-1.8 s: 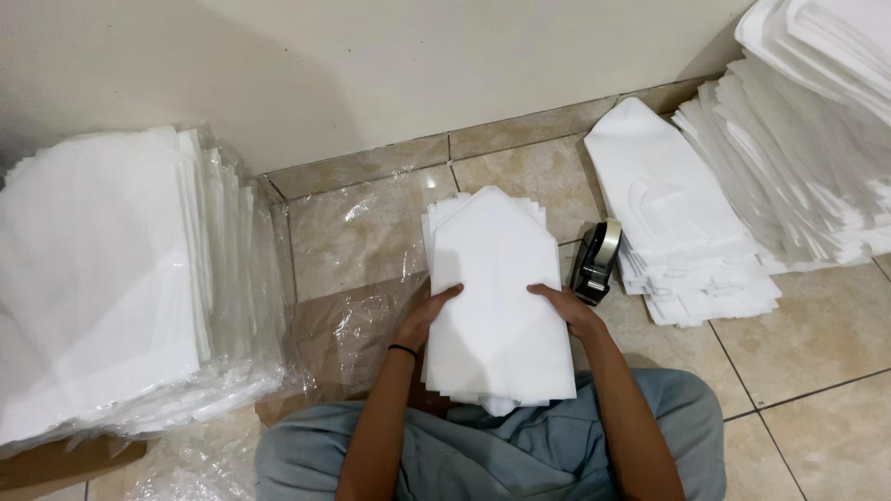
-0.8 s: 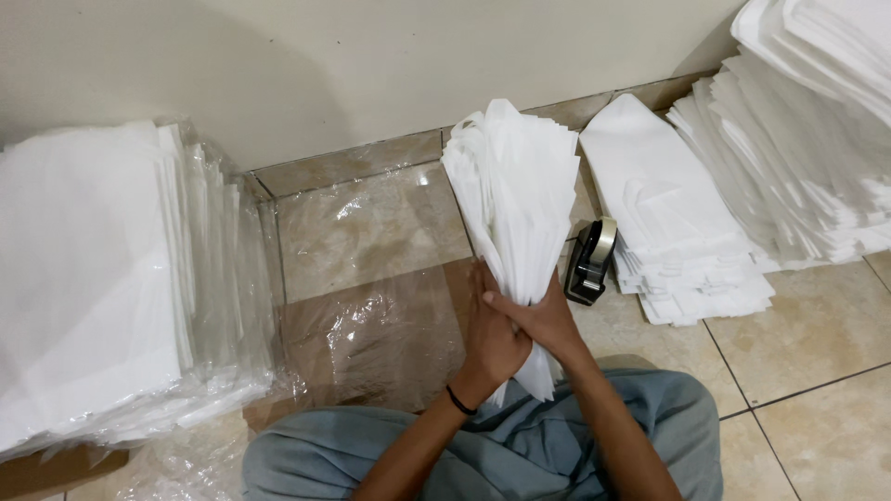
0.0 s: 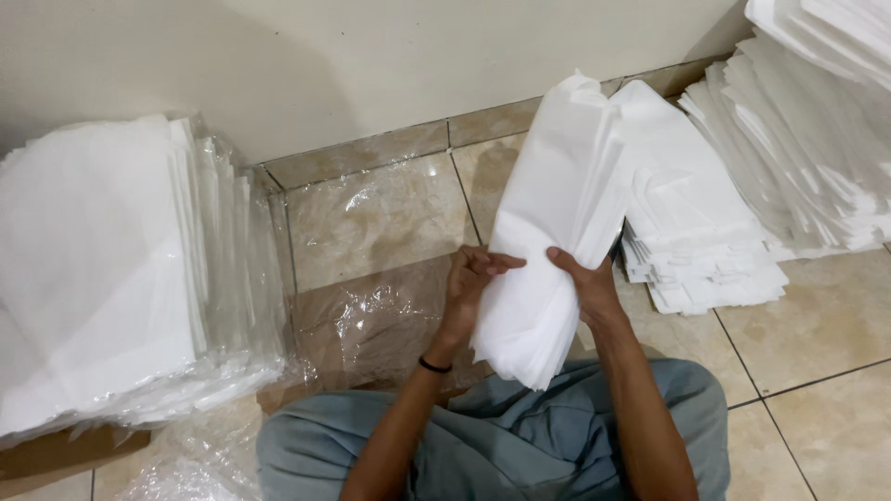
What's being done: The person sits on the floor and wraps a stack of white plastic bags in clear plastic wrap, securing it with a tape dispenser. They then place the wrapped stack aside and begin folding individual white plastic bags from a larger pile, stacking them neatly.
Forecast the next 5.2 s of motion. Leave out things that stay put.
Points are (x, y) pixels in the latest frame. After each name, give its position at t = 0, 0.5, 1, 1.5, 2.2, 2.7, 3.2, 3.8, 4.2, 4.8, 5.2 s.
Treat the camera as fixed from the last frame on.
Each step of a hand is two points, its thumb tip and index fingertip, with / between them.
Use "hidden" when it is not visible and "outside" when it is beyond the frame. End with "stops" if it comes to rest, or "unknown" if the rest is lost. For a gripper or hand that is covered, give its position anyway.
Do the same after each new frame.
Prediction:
stack of white bags: (553, 234) (557, 244) (591, 235) (584, 283) (530, 358) (554, 329) (526, 325) (470, 284) (468, 283) (482, 262) (480, 282)
clear plastic wrapping bag: (380, 276) (396, 286) (418, 296) (415, 303) (378, 334) (386, 335) (403, 361) outside (456, 278) (475, 295) (480, 291)
left hand: (491, 261)/(487, 261) (465, 327)/(447, 278) (484, 347)/(467, 295) (439, 316)/(446, 312) (427, 283)/(414, 278) (411, 279)/(414, 278) (500, 315)/(500, 306) (574, 480)/(575, 410) (415, 282)/(443, 272) (440, 285)/(441, 283) (440, 293)/(446, 297)
right hand: (538, 244)/(562, 234) (542, 256)/(568, 243) (573, 247)/(615, 236) (573, 319)/(600, 269) (595, 434)/(569, 345) (572, 382)/(582, 306) (514, 351)/(539, 292) (454, 312)/(487, 258) (454, 285)/(488, 255) (454, 253)/(514, 221) (451, 246)/(529, 222)

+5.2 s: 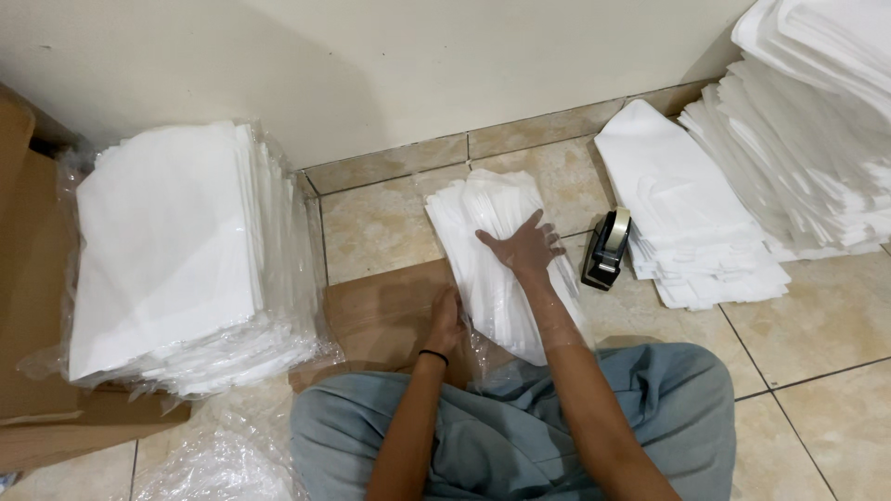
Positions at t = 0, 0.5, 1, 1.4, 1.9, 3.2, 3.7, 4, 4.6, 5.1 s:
stack of white bags: (498, 264) (503, 268) (504, 268) (509, 266) (516, 261) (510, 265) (510, 245) (505, 234) stops
clear plastic wrapping bag: (498, 273) (503, 275) (504, 275) (508, 274) (516, 269) (510, 272) (509, 257) (505, 247) stops
left hand: (460, 285)/(465, 290) (462, 278)/(447, 284) (466, 278)/(447, 286) (461, 285)/(441, 286) (464, 279)/(470, 284) (485, 362)/(486, 350) (512, 360)/(506, 331) (507, 357)/(510, 325) (520, 351)/(510, 320) (522, 340)/(518, 333)
right hand: (473, 230)/(542, 213) (497, 240)/(535, 207) (495, 263)/(523, 241) (485, 329)/(504, 290) (513, 338)/(486, 304) (558, 357)/(565, 345) (534, 350)/(529, 345) (539, 348)/(534, 338) (545, 341)/(537, 319) (542, 337)/(537, 322)

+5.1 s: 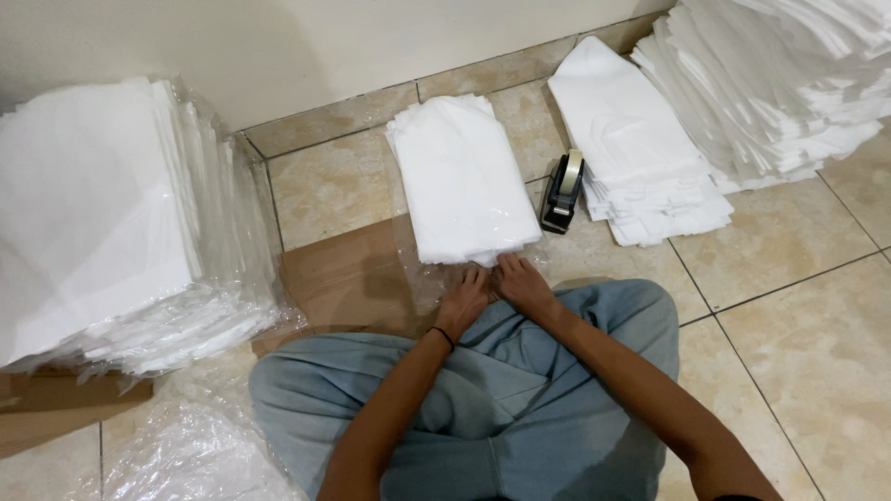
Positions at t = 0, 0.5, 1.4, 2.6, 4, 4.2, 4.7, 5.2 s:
left hand: (484, 288)/(480, 282) (484, 300)/(487, 289) (456, 290)/(457, 263) (425, 242)/(419, 260) (418, 235)/(417, 246) (466, 234)/(427, 246) (518, 218)/(426, 209) (513, 219)/(419, 210)
right hand: (504, 284)/(498, 271) (503, 293)/(493, 256) (518, 287)/(514, 253) (526, 222)/(528, 230) (511, 221)/(528, 225) (511, 221)/(524, 225) (516, 234)/(518, 227) (565, 201)/(566, 206)

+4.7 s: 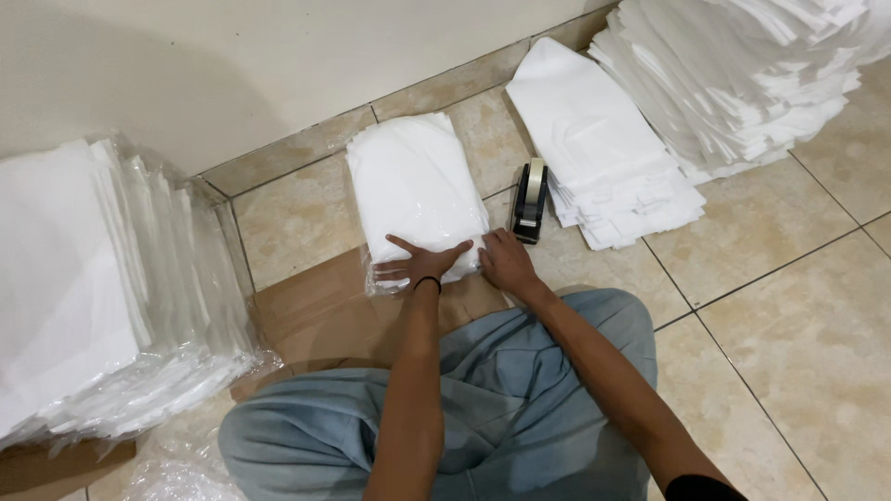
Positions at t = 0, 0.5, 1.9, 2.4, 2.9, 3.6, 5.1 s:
left hand: (474, 237)/(382, 237) (469, 238)/(376, 238) (468, 233)/(378, 235) (470, 233)/(377, 233) (466, 232)/(378, 233) (467, 229)/(381, 230) (379, 263)/(374, 262)
right hand: (480, 249)/(483, 241) (526, 210)/(529, 214) (519, 227)/(519, 239) (517, 229)/(521, 235) (475, 240)/(475, 237) (468, 225)/(471, 226) (472, 215)/(479, 232)

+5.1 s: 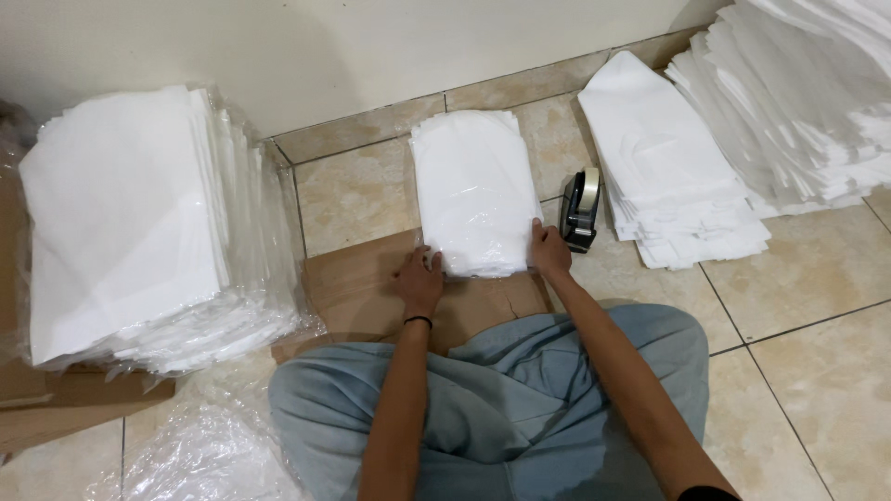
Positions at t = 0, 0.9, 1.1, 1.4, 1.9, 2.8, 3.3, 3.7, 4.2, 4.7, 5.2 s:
right hand: (537, 219)/(537, 237) (590, 219)/(591, 222) (590, 220)/(591, 222) (595, 218)/(591, 225) (592, 228)/(594, 230) (587, 249)/(592, 246) (440, 246)/(441, 244) (440, 244)/(442, 245) (440, 245)/(464, 232) (439, 241)/(453, 247) (435, 236)/(451, 247)

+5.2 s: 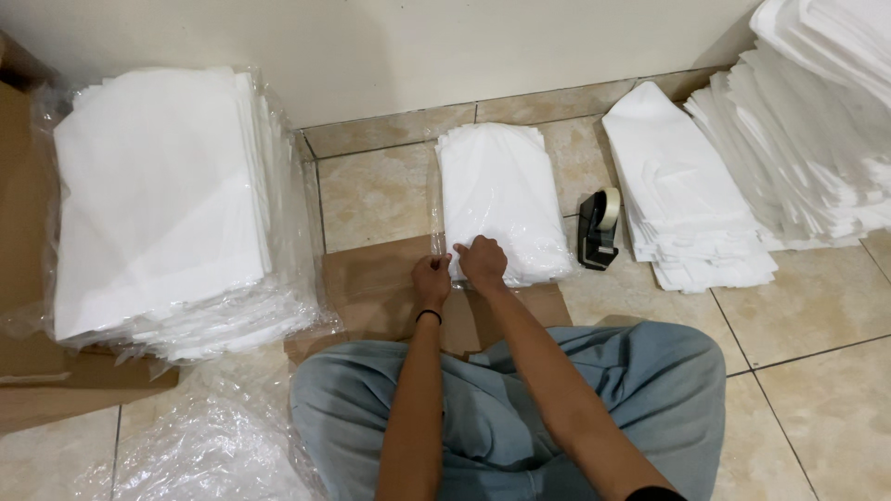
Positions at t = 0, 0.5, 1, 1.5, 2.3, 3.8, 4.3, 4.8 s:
stack of white bags: (501, 203) (507, 214) (510, 227) (546, 264) (489, 255) (486, 251) (482, 258) (493, 256)
clear plastic wrapping bag: (501, 206) (507, 217) (509, 231) (546, 264) (489, 255) (486, 251) (482, 258) (493, 256)
left hand: (446, 254)/(447, 260) (458, 258)/(434, 250) (466, 268)/(457, 264) (415, 228)/(443, 219) (443, 275)/(412, 279) (421, 257)/(425, 274) (459, 287)/(439, 287) (441, 275)/(434, 281)
right hand: (458, 244)/(472, 257) (538, 254)/(544, 248) (557, 287)/(573, 275) (630, 293)/(623, 241) (551, 266)/(564, 260) (497, 348)/(496, 281) (539, 268)/(559, 255) (535, 253)/(550, 263)

